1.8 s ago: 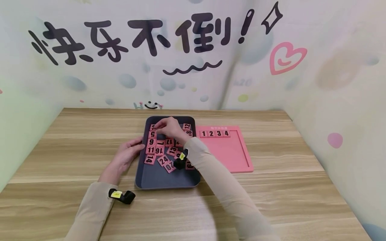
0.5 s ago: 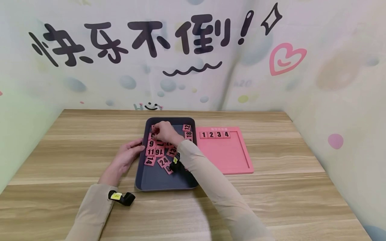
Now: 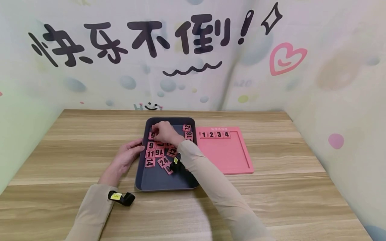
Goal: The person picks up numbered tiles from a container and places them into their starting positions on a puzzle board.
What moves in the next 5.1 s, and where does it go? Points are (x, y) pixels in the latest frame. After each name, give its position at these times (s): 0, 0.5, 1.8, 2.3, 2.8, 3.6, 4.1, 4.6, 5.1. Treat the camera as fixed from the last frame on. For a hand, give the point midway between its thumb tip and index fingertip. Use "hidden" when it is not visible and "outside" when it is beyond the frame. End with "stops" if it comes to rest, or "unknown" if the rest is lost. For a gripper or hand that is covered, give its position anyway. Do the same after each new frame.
pink number 5 tile: (153, 135) (170, 125) (232, 143) (232, 143) (232, 144) (237, 142) (235, 136) (235, 133) (235, 133)
right hand: (152, 134) (169, 125) (229, 144) (230, 144) (232, 147) (236, 143) (236, 136) (237, 135) (215, 127)

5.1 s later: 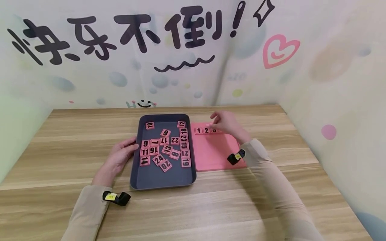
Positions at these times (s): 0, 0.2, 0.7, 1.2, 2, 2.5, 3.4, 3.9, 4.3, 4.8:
pink number 6 tile: (165, 133) (165, 133) (165, 133) (164, 133) (169, 126) (194, 126) (204, 140) (202, 141) (201, 140) (200, 137)
right hand: (209, 123) (194, 122) (169, 126) (162, 131) (166, 127) (190, 128) (200, 140) stops

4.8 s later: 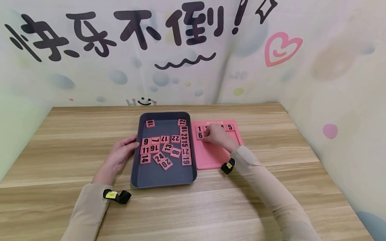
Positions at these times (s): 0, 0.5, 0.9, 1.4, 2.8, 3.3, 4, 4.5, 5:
pink number 7 tile: (156, 141) (156, 141) (156, 141) (155, 140) (174, 131) (206, 135) (212, 143) (210, 141) (208, 135)
right hand: (202, 140) (191, 129) (163, 129) (155, 139) (173, 131) (207, 135) (213, 143) (213, 142) (211, 136)

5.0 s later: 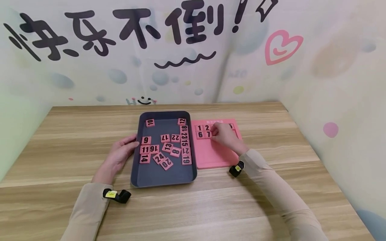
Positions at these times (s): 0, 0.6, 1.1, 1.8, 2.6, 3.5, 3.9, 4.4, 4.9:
pink number 8 tile: (176, 151) (176, 151) (176, 151) (175, 152) (213, 144) (218, 146) (219, 143) (220, 142) (217, 136)
right hand: (211, 135) (209, 133) (178, 142) (170, 151) (209, 142) (217, 147) (219, 144) (218, 144) (219, 137)

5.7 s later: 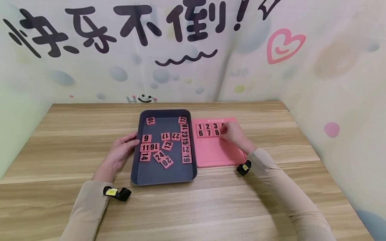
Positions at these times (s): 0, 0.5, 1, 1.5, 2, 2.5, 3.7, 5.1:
pink number 9 tile: (147, 138) (147, 138) (147, 138) (147, 138) (146, 138) (146, 138) (186, 127) (226, 134)
right hand: (219, 135) (219, 131) (179, 121) (152, 130) (147, 136) (147, 137) (187, 129) (228, 135)

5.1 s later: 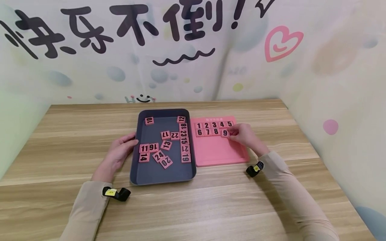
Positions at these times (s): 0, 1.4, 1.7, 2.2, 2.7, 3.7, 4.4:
pink number 10 tile: (149, 120) (149, 120) (149, 120) (149, 120) (147, 122) (149, 121) (183, 121)
right hand: (227, 134) (180, 115) (163, 116) (151, 119) (149, 121) (151, 123) (186, 123)

